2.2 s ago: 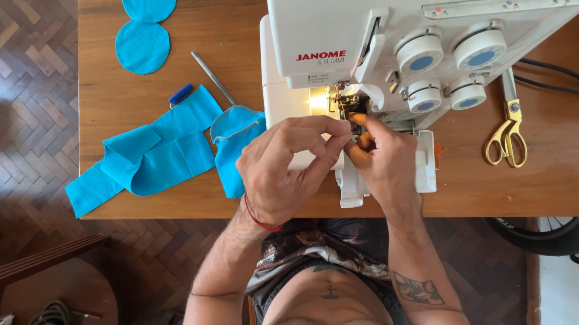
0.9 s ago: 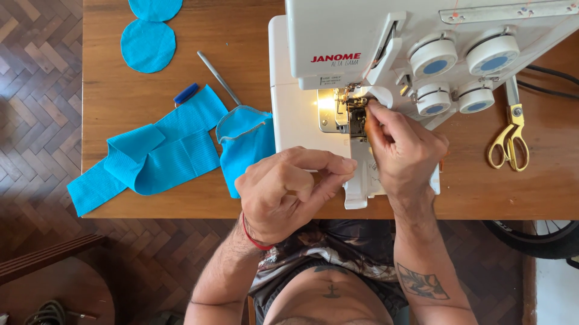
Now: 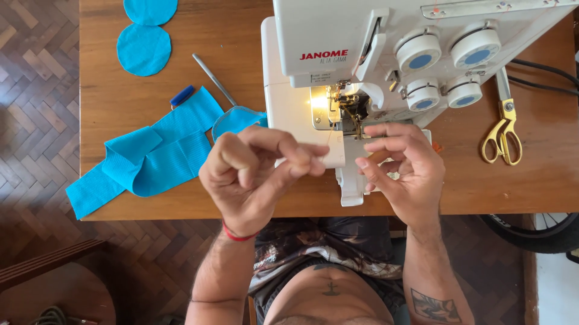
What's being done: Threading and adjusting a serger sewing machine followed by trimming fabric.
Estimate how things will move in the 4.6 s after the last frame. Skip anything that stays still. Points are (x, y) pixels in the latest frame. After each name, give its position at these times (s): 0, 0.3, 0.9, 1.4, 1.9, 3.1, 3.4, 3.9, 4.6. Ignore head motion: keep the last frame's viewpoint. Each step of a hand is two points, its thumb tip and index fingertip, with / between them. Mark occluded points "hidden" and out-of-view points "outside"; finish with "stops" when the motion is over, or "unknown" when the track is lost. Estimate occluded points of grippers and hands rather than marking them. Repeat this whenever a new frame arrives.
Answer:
orange thread: (329, 144) (325, 171) (316, 181) (316, 176) (309, 178) (374, 168) (360, 107) (332, 89) (325, 90)
left hand: (297, 163)/(248, 179) (286, 226)/(233, 231) (294, 264)/(219, 263) (296, 259)/(225, 259) (276, 267)/(209, 265) (356, 226)/(346, 222) (338, 131)/(318, 121) (334, 136)/(302, 94) (334, 143)/(327, 55)
right hand: (361, 161)/(369, 153) (362, 144)/(383, 138) (360, 109)/(364, 112) (363, 100)/(374, 109) (359, 110)/(364, 111) (389, 224)/(402, 211) (377, 102)/(380, 111) (354, 89)/(357, 86) (359, 124)/(352, 90)

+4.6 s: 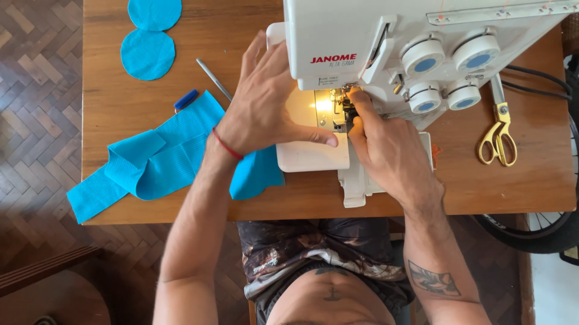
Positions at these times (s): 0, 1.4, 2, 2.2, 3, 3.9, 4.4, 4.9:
orange thread: (329, 94) (340, 94) (309, 91) (305, 90) (312, 93) (321, 94) (314, 94) (322, 97)
left hand: (339, 145)/(332, 61) (324, 148)/(336, 68) (314, 135)/(318, 45) (311, 125)/(306, 40) (315, 142)/(316, 51) (319, 152)/(322, 72) (314, 126)/(296, 98) (315, 103)/(304, 79)
right hand: (361, 127)/(355, 95) (381, 107)/(377, 110) (375, 93)/(368, 96) (382, 104)/(375, 102) (367, 123)/(371, 105) (368, 126)/(358, 98) (363, 129)/(362, 101) (388, 130)/(386, 118)

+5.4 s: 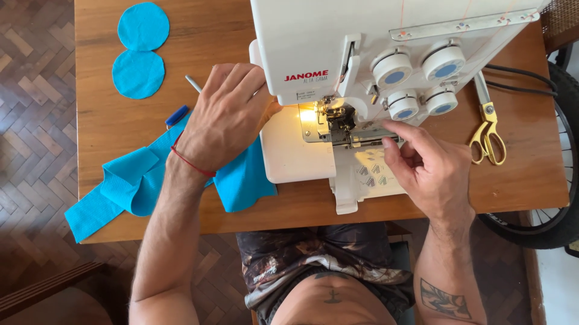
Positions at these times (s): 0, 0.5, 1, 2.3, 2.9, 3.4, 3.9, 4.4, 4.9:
turquoise fabric pouch with stitched round end: (244, 178) (244, 178) (244, 178) (209, 196) (275, 224) (292, 242) (285, 254) (277, 251) (288, 245)
orange thread: (297, 107) (309, 103) (306, 104) (275, 98) stops
left hand: (277, 94)/(266, 94) (302, 103)/(294, 83) (299, 105)/(289, 90) (243, 212)/(254, 204) (278, 198)/(279, 166) (293, 215)/(286, 197) (290, 213)/(299, 201) (306, 214)/(301, 205) (311, 204)/(307, 193)
right hand: (385, 138)/(385, 125) (391, 146)/(392, 134) (393, 147)/(393, 135) (301, 219)/(291, 212) (319, 203)/(316, 207) (327, 204)/(346, 216) (316, 214)/(332, 189) (316, 214)/(324, 196) (325, 206)/(335, 198)

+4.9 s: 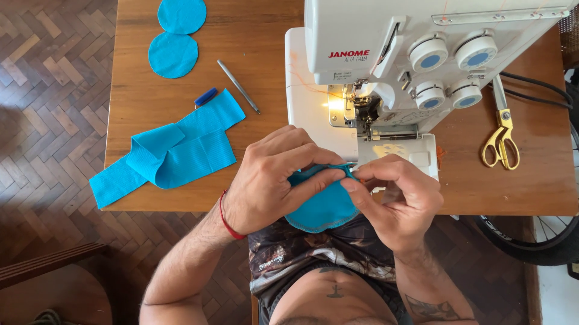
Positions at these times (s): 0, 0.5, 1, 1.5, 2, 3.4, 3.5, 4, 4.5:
turquoise fabric pouch with stitched round end: (322, 200) (325, 205) (314, 195) (352, 225) (429, 221) (472, 204) (470, 203) (461, 194) (459, 194)
gold-handled scissors: (504, 125) (504, 125) (504, 125) (504, 125) (508, 124) (505, 209) (507, 207) (502, 200) (500, 198)
left hand: (339, 174)/(336, 164) (339, 178)/(340, 165) (338, 194)/(334, 167) (363, 188)/(359, 177) (466, 196)/(460, 179) (562, 185)/(537, 183) (562, 182)/(534, 180) (550, 169)/(528, 169) (538, 167)/(523, 170)
right hand: (349, 182)/(359, 176) (356, 180)/(357, 174) (340, 177)/(345, 179) (382, 189)/(379, 185) (490, 155)/(510, 149) (509, 264)/(474, 242) (511, 262)/(479, 235) (503, 249)/(469, 230) (495, 245)/(455, 228)

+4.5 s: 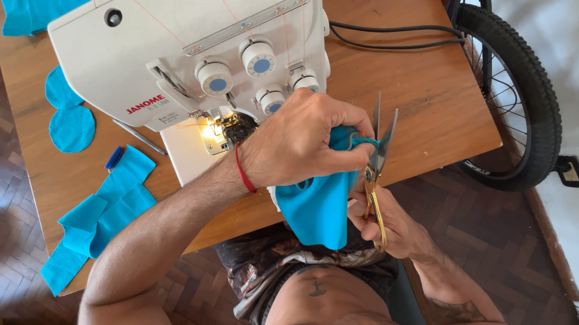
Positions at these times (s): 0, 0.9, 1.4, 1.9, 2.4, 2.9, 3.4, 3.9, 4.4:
turquoise fabric pouch with stitched round end: (318, 193) (311, 189) (310, 190) (280, 185) (271, 187) (250, 207) (244, 217) (234, 231) (226, 225)
gold-handled scissors: (373, 177) (365, 171) (392, 135) (392, 91) (388, 96) stops
left hand: (372, 146)/(368, 150) (361, 144)/(357, 146) (355, 148)/(347, 145) (282, 158)/(300, 134) (275, 177)/(268, 157) (243, 203)/(239, 190) (239, 208)/(233, 200) (217, 222)/(222, 208) (220, 215)/(218, 201)
right hand: (369, 231)/(357, 213) (362, 221)/(336, 186) (379, 173)/(380, 164) (406, 119)/(412, 93) (288, 210)/(312, 152) (276, 191)/(285, 179) (263, 208)/(273, 190) (260, 211)/(268, 196) (257, 203)/(266, 192)

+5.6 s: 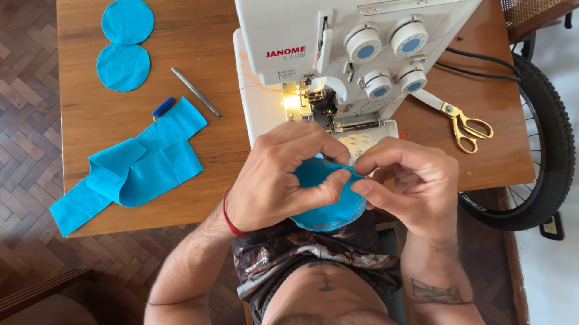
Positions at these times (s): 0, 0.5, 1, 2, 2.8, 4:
turquoise fabric pouch with stitched round end: (327, 197) (297, 185) (271, 136) (271, 131) (279, 124) (277, 110)
left hand: (349, 172)/(344, 163) (297, 162)/(285, 141) (316, 159)/(300, 134) (298, 150)/(303, 140) (310, 160)/(283, 120) (303, 148)/(300, 118)
right hand: (355, 184)/(358, 170) (333, 167)/(335, 170) (312, 141)/(316, 152) (318, 151)/(314, 140) (306, 150)/(313, 125) (306, 150)/(313, 122)

